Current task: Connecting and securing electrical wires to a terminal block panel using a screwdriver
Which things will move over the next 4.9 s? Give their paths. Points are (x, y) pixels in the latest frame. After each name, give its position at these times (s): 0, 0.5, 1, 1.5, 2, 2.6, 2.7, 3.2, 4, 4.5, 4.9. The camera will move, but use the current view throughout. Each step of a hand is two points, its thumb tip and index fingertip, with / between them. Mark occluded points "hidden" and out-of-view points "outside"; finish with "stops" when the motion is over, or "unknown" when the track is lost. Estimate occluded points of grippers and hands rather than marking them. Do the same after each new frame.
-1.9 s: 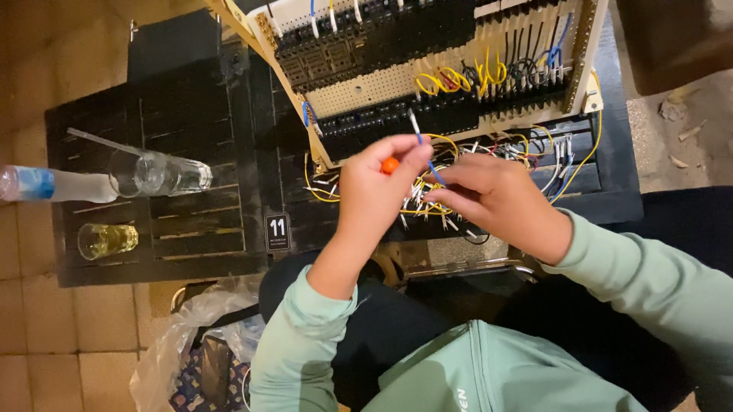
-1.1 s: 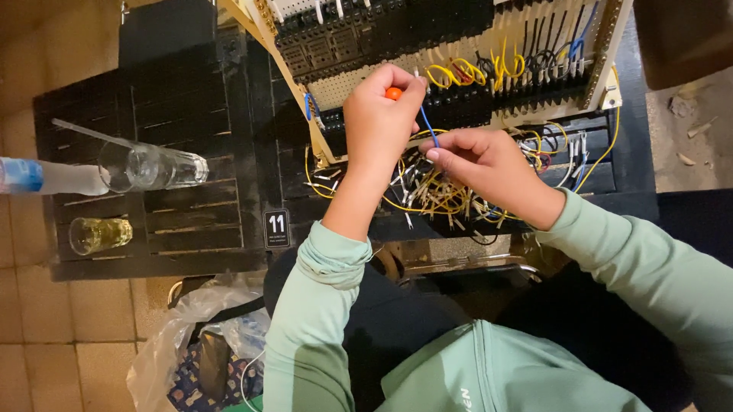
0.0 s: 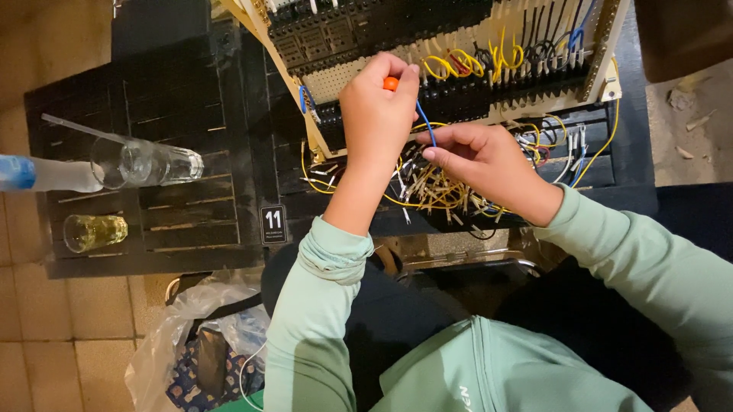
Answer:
orange and blue screwdriver: (389, 85) (393, 83) (391, 77) (387, 83) (339, 111) (432, 81) (406, 87) (406, 71) (435, 72) (349, 95) (344, 100)
left hand: (413, 68)/(411, 89) (410, 66)/(410, 82) (406, 64)/(402, 82) (407, 66)/(403, 77) (350, 118)/(335, 91) (451, 127)/(481, 112) (424, 110)/(440, 102) (418, 99)/(435, 49) (442, 117)/(468, 48) (355, 120)/(322, 122) (329, 110)/(313, 115)
right hand: (427, 155)/(415, 141) (428, 152)/(419, 141) (431, 113)/(416, 92) (416, 75)/(416, 87) (411, 74)/(415, 87) (424, 89)/(414, 86) (419, 92)/(418, 86) (419, 89)/(419, 97) (428, 72)/(450, 38) (416, 69)/(416, 84) (416, 68)/(416, 86)

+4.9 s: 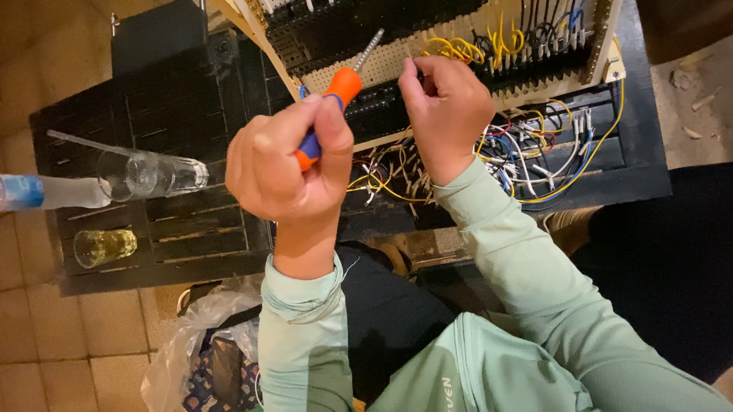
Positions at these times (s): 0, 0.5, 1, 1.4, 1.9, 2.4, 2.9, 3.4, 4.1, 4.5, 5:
orange and blue screwdriver: (340, 92) (366, 91) (386, 83) (386, 78) (392, 74) (418, 75) (414, 73) (411, 73) (414, 78) (408, 69) (409, 65)
left hand: (326, 103)/(311, 109) (365, 108)/(343, 109) (397, 97)/(374, 100) (393, 89)/(372, 96) (406, 84)/(386, 89) (403, 96)/(453, 91) (405, 126)/(405, 82) (436, 133)/(440, 84) (420, 126)/(437, 73) (431, 111)/(444, 79) (405, 104)/(435, 81)
right hand: (411, 60)/(413, 78) (410, 63)/(410, 79) (409, 60)/(410, 70) (411, 63)/(411, 77) (408, 54)/(410, 62) (407, 74)/(404, 69) (410, 62)/(409, 58) (408, 77)/(408, 60) (410, 72)/(407, 68) (415, 68)/(407, 64) (419, 68)/(405, 66)

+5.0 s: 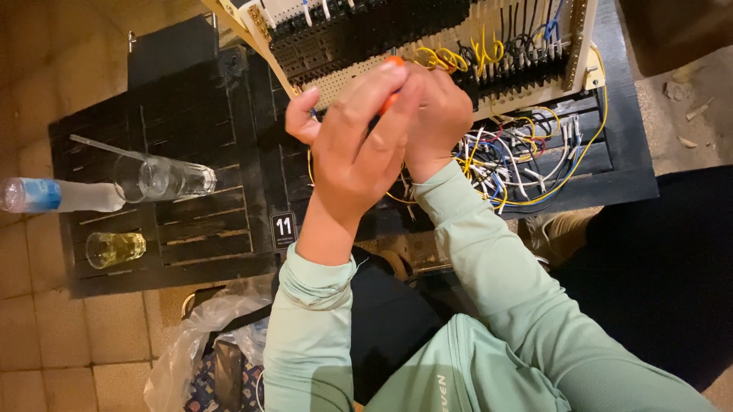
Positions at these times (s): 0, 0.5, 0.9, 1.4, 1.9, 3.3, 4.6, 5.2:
orange and blue screwdriver: (393, 69) (396, 78) (399, 85) (400, 87) (391, 93) (356, 89) (372, 101) (363, 77)
short blue wire: hidden hidden hidden hidden hidden (388, 67) (384, 57) (385, 48)
left hand: (391, 103)/(415, 82) (390, 125)/(399, 64) (393, 121)/(422, 77) (400, 112)/(439, 88) (391, 102)/(420, 96) (399, 96)/(397, 95) (397, 91)/(402, 84) (391, 57)/(387, 58)
right hand: (411, 77)/(398, 75) (407, 70)/(401, 80) (413, 79)/(408, 86) (410, 78)/(406, 88) (404, 93)/(407, 97) (392, 57)/(389, 50) (388, 38)/(386, 41) (399, 39)/(394, 41)

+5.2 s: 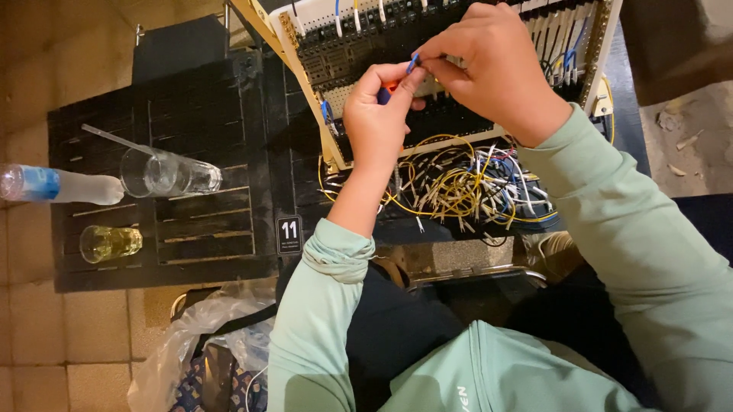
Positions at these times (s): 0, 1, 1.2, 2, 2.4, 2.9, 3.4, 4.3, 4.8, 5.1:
orange and blue screwdriver: (388, 90) (404, 146) (401, 137) (387, 101) (397, 107) (390, 117) (400, 119) (409, 158) (378, 96) (386, 87)
short blue wire: (412, 64) (432, 111) (423, 79) (415, 83) (410, 68) (407, 73) (419, 86) (434, 115) (411, 68) (409, 78)
left hand: (419, 74)/(413, 74) (428, 139)/(428, 136) (403, 108)/(409, 105) (397, 99)/(403, 73) (411, 92)/(419, 77) (413, 101)/(413, 91) (418, 114)/(413, 98) (426, 161)/(425, 135) (390, 79)/(395, 64) (411, 69)/(415, 53)
right hand: (426, 57)/(422, 58) (422, 63)/(419, 71) (422, 62)/(417, 64) (428, 102)/(413, 75) (429, 76)/(424, 65) (431, 80)/(411, 62) (423, 66)/(411, 61) (422, 69)/(417, 80) (425, 68)/(428, 65) (414, 73)/(425, 76)

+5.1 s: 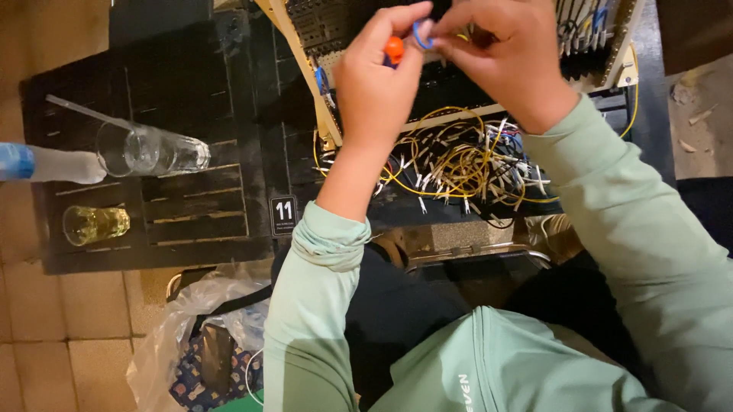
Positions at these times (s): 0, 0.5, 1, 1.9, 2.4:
orange and blue screwdriver: (393, 50) (389, 50) (385, 66) (403, 84) (425, 85)
short blue wire: (419, 39) (420, 45) (417, 40) (415, 52) (441, 48)
left hand: (423, 27)/(428, 7) (414, 35)/(431, 27) (407, 55)/(410, 7) (429, 67)/(424, 65) (432, 68)/(436, 53)
right hand: (425, 34)/(437, 38) (439, 34)/(434, 41) (437, 49)/(430, 33) (449, 62)/(439, 23) (460, 75)/(443, 21)

